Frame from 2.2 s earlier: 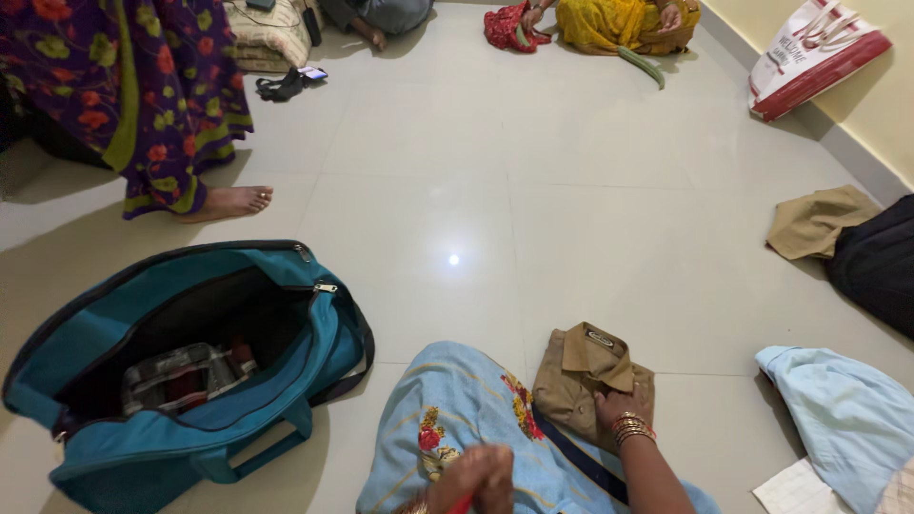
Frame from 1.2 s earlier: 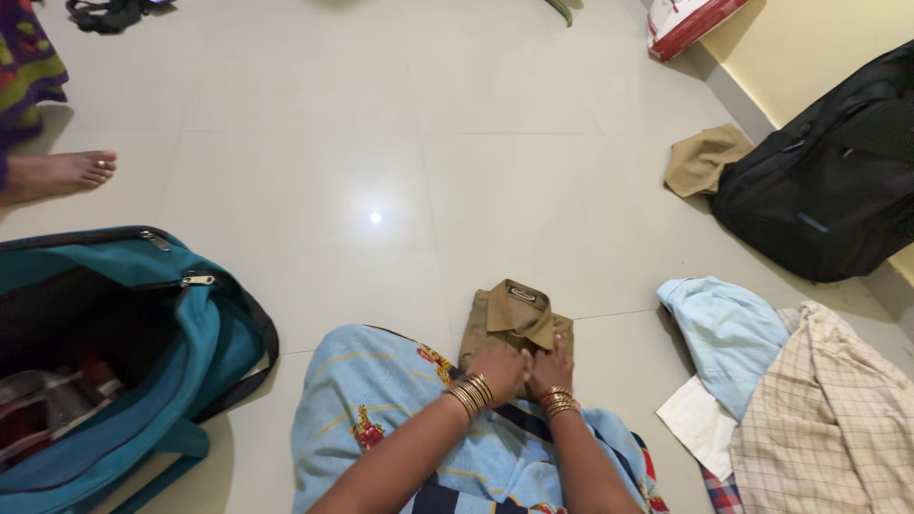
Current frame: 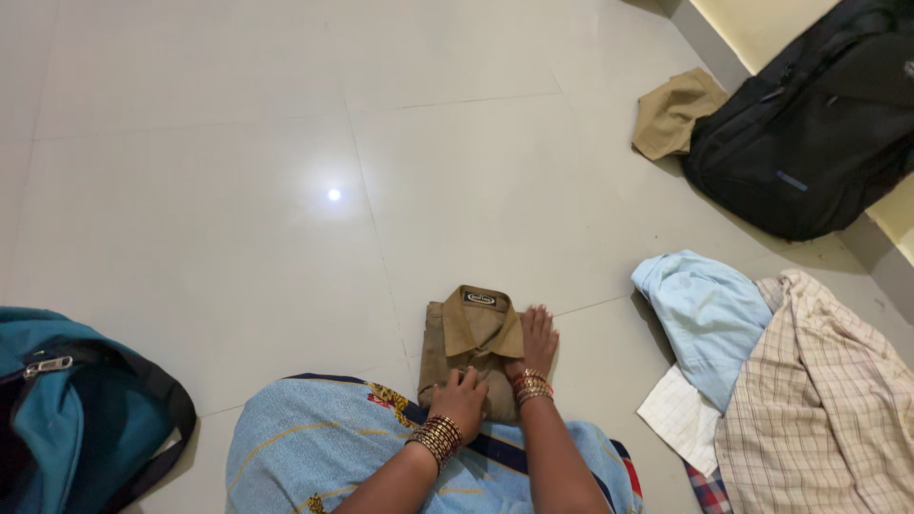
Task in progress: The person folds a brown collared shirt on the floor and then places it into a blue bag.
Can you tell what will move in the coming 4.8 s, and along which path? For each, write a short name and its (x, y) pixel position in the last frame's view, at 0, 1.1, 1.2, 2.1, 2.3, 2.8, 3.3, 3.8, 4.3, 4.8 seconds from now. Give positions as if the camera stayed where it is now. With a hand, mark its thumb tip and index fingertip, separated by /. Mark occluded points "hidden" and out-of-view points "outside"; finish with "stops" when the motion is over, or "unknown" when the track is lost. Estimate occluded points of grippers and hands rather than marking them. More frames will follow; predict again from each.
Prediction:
brown collared shirt: (473, 351) (490, 353) (491, 351) (492, 360) (490, 357) (491, 352) (493, 359) (493, 357) (493, 359) (493, 376)
left hand: (483, 419)/(483, 389) (475, 412)/(482, 379) (474, 411)/(482, 380) (458, 382)/(440, 353) (454, 365)/(436, 345) (452, 347)/(429, 317) (456, 351)/(438, 322) (454, 350)/(434, 318) (449, 343)/(430, 310) (230, 314)/(173, 305)
right hand: (503, 351)/(533, 311) (491, 368)/(504, 351) (493, 362)/(507, 341) (484, 352)/(504, 328) (480, 357)/(501, 330) (478, 359)/(502, 330) (479, 358)/(504, 332) (481, 359)/(504, 332) (482, 360)/(505, 333) (492, 358)/(508, 333)

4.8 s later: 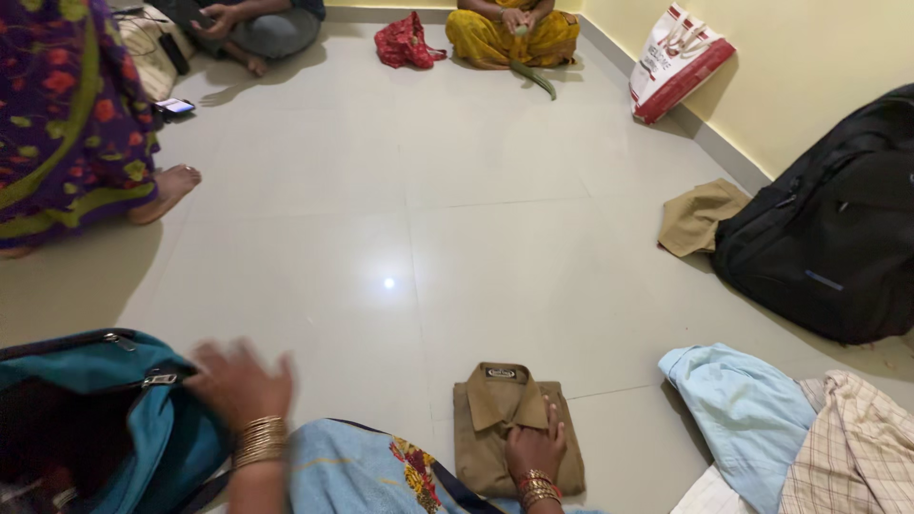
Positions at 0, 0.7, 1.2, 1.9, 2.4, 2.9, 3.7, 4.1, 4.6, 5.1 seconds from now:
brown collared shirt: (514, 430) (514, 430) (514, 430) (514, 430) (560, 442) (546, 446) (549, 431) (541, 434) (527, 431) (513, 438)
teal blue duffel bag: (93, 425) (85, 488) (159, 454) (287, 371) (323, 357) (320, 365) (339, 350) stops
left hand: (283, 364)/(238, 352) (288, 416)/(277, 407) (359, 421)/(334, 376) (433, 367)/(433, 332) (389, 424)/(376, 381) (357, 399)/(363, 386) (503, 441)/(478, 421) (510, 435)/(491, 440) (499, 446)/(488, 430) (498, 456)/(477, 427)
right hand: (519, 423)/(534, 399) (522, 426)/(535, 400) (520, 424)/(529, 394) (543, 412)/(556, 387) (626, 441)/(629, 427) (572, 449)/(616, 455) (578, 443)/(592, 436) (571, 445)/(581, 437) (567, 428)/(586, 410) (540, 443)/(557, 415)

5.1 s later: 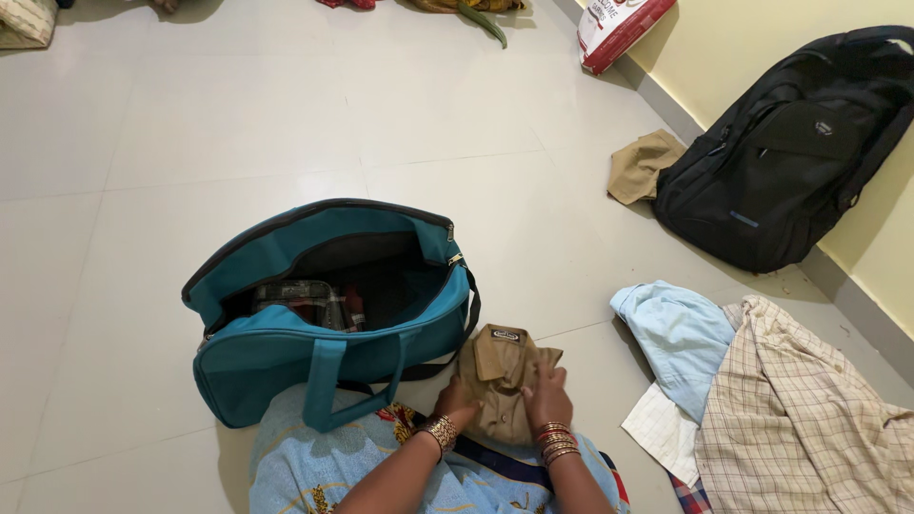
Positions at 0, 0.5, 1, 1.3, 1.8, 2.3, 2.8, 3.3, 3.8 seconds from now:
brown collared shirt: (504, 383) (502, 375) (509, 381) (534, 398) (601, 357) (582, 345) (549, 363) (531, 364) (514, 376)
teal blue duffel bag: (328, 311) (328, 311) (328, 311) (341, 308) (355, 307) (460, 340) (478, 355) (474, 354) (478, 363)
left hand: (482, 403)/(461, 379) (493, 411)/(487, 388) (519, 447)/(514, 423) (422, 362)/(417, 333) (413, 310)/(420, 310) (485, 437)/(488, 436) (505, 461)/(498, 470) (511, 482)/(498, 493) (515, 487)/(493, 491)
right hand: (523, 389)/(538, 363) (485, 390)/(501, 369) (494, 392)/(515, 367) (524, 385)/(528, 387) (607, 351)/(606, 346) (594, 350)/(583, 340) (550, 347)/(552, 346) (528, 336)/(536, 341) (543, 403)/(570, 398)

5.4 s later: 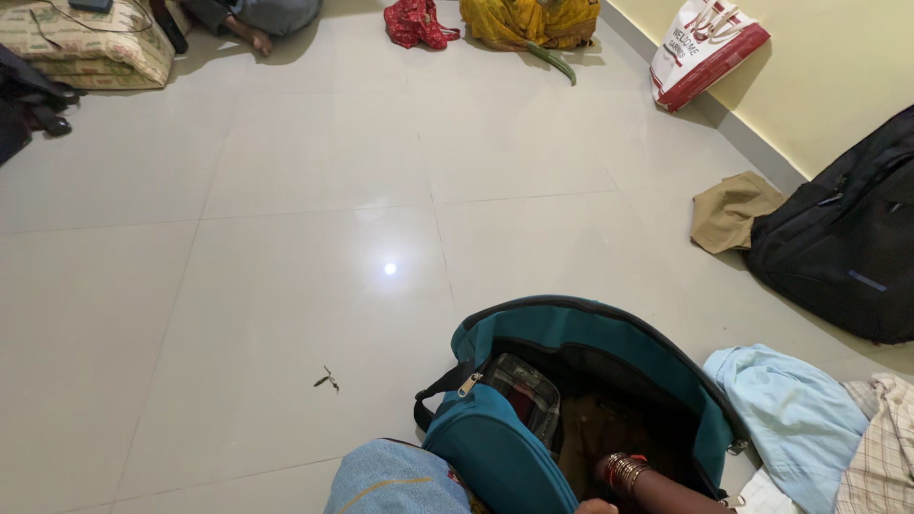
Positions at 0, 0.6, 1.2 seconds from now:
teal blue duffel bag: (571, 421) (590, 421) (581, 420)
left hand: outside (477, 418)/(436, 368) (458, 418)/(448, 388)
right hand: (594, 484)/(593, 463) (692, 430)/(669, 396) (675, 474)/(663, 475)

